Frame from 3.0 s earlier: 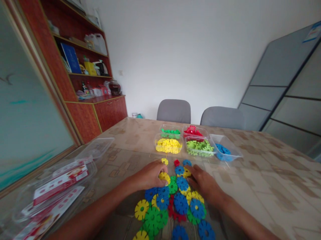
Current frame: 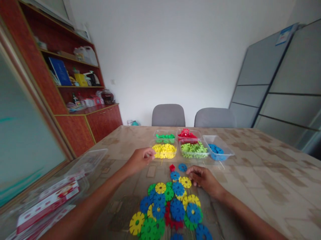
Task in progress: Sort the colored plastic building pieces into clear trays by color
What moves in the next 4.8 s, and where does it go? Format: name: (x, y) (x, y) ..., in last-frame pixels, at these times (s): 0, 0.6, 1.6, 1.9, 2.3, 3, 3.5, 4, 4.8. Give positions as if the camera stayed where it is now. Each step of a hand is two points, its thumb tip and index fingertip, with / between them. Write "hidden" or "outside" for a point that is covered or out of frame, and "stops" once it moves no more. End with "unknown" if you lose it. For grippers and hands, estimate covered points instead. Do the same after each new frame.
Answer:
bunch of blue snowflake discs: (177, 210) (177, 210) (175, 209) (176, 204) (182, 182) (180, 184) (191, 206) (204, 236) (184, 227)
bunch of blue snowflake discs: (159, 202) (159, 202) (157, 199) (158, 198) (154, 195) (154, 207) (157, 209) (164, 206) (177, 224)
left hand: (156, 156)/(156, 156) (143, 217)/(150, 199) (157, 213)/(160, 193) (159, 210)/(162, 196) (148, 198)/(150, 194) (152, 216)/(158, 205) (155, 223)/(158, 205) (159, 212)/(161, 209) outside/(173, 220)
right hand: (187, 174)/(187, 176) (200, 212)/(193, 199) (176, 222)/(170, 205) (178, 210)/(174, 205) (180, 184)/(184, 186) (182, 190)/(184, 186) unknown

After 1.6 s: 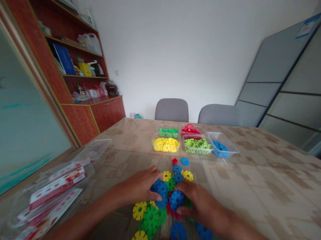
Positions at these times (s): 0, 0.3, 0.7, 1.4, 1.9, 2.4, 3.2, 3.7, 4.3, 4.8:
bunch of blue snowflake discs: (177, 200) (178, 195) (185, 176) (183, 178) (192, 199) (205, 227) (186, 217) (213, 158) (218, 143) (218, 143)
bunch of blue snowflake discs: (160, 189) (161, 189) (157, 186) (157, 197) (159, 199) (167, 197) (179, 214) hidden hidden hidden
left hand: (159, 202)/(162, 184) (162, 199)/(164, 187) (151, 188)/(153, 184) (155, 204)/(161, 195) (157, 211)/(161, 195) (162, 201)/(163, 199) (184, 232)/(175, 210) (174, 203)/(178, 198) (162, 181)/(164, 181) (149, 187)/(156, 177)
right hand: (177, 212)/(172, 196) (179, 201)/(176, 196) (183, 177)/(186, 179) (184, 183)/(187, 180) unknown

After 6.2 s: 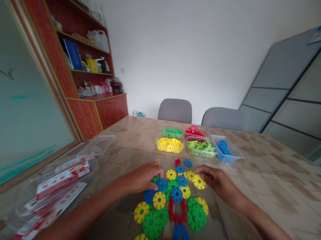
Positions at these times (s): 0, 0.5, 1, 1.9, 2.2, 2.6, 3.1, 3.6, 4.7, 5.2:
bunch of yellow snowflake discs: (199, 181) (206, 204) (202, 192) (200, 178) (192, 178) (194, 174) (188, 175) (187, 174) (198, 161) (218, 147)
left hand: (155, 188)/(161, 181) (150, 192)/(161, 182) (151, 188)/(157, 179) (150, 181)/(155, 179) (156, 176)/(162, 172) (171, 179)/(178, 175) (169, 180)/(176, 177) (166, 184)/(169, 177) (168, 175)/(167, 174) (167, 176)/(167, 176)
right hand: (200, 175)/(196, 177) (213, 217)/(198, 202) (203, 195)/(200, 186) (199, 171)/(200, 174) (195, 178)/(192, 172) (193, 179)/(194, 178) (189, 177)/(185, 181) (186, 172)/(183, 172) (197, 162)/(198, 159) (219, 147)/(221, 146)

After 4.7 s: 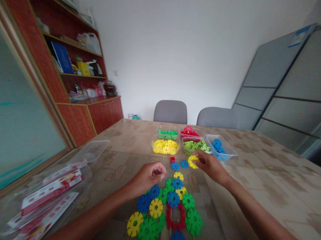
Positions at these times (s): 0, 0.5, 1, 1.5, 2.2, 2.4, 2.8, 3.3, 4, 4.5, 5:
bunch of yellow snowflake discs: (193, 161) (212, 146) (170, 144) (170, 144) hidden hidden hidden hidden hidden hidden hidden
bunch of blue snowflake discs: (185, 164) (185, 164) (185, 164) (185, 164) (184, 164) (186, 167) (183, 183) (180, 203) (175, 203) (172, 195) (171, 183)
bunch of blue snowflake discs: (153, 192) (153, 192) (153, 192) (153, 192) (154, 190) (155, 190) (143, 204) (144, 202) (145, 205) (163, 194) hidden
left hand: (164, 178)/(164, 177) (163, 178)/(163, 179) (162, 177)/(162, 178) (144, 187)/(151, 176) (151, 196)/(157, 189) (152, 192)/(155, 187) (144, 204)/(146, 201) (141, 201)/(148, 197) (138, 211)/(147, 200) (161, 201)/(165, 191) (168, 191)/(162, 190)
right hand: (192, 162)/(194, 159) (213, 146)/(215, 145) (173, 136)/(172, 136) (190, 163)/(186, 160) (186, 165)/(183, 162) (187, 166)/(188, 165) (182, 183)/(183, 179) (180, 208)/(174, 195) (181, 211)/(175, 198) (173, 199)/(176, 192) (172, 185)/(173, 183)

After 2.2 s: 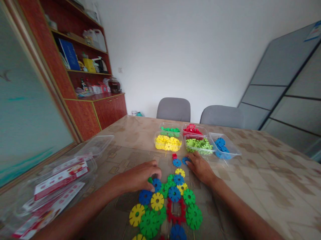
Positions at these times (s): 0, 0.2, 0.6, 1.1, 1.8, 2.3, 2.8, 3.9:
bunch of blue snowflake discs: (186, 161) (187, 164) (184, 179) (181, 198) (176, 198) (173, 190) (172, 178) (178, 169)
bunch of blue snowflake discs: (156, 185) (156, 184) (145, 197) (145, 196) (147, 198) (164, 188) hidden hidden
left hand: (153, 190)/(158, 183) (154, 187)/(157, 182) (146, 197)/(148, 195) (142, 195)/(150, 191) (140, 204)/(149, 193) (162, 195)/(166, 186) (169, 186)/(163, 185) (176, 173)/(169, 170)
right hand: (188, 162)/(185, 159) (189, 163)/(190, 162) (184, 179)/(185, 175) (181, 203)/(175, 191) (181, 206)/(176, 193) (174, 194)/(177, 188) (173, 180)/(174, 179) (179, 169)/(177, 163)

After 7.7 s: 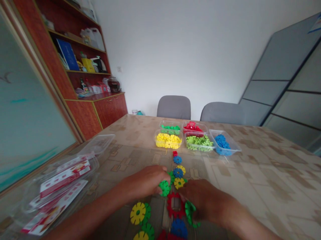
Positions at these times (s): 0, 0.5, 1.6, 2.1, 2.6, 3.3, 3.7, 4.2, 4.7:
bunch of green snowflake discs: (165, 188) (163, 185) (166, 183) (162, 163) (173, 176) (181, 189) hidden hidden hidden
bunch of green snowflake discs: (191, 213) (192, 215) (196, 227) hidden hidden (185, 192) (189, 176) (171, 127) (171, 127)
left hand: (160, 194)/(164, 190) (159, 185)/(167, 188) (161, 184)/(168, 186) (158, 163)/(163, 164) (168, 176)/(174, 173) (180, 195)/(180, 187) (171, 169)/(171, 167) (164, 162)/(166, 160) (146, 183)/(151, 171)
right hand: (197, 220)/(184, 211) (198, 220)/(188, 214) (206, 232)/(195, 216) unknown

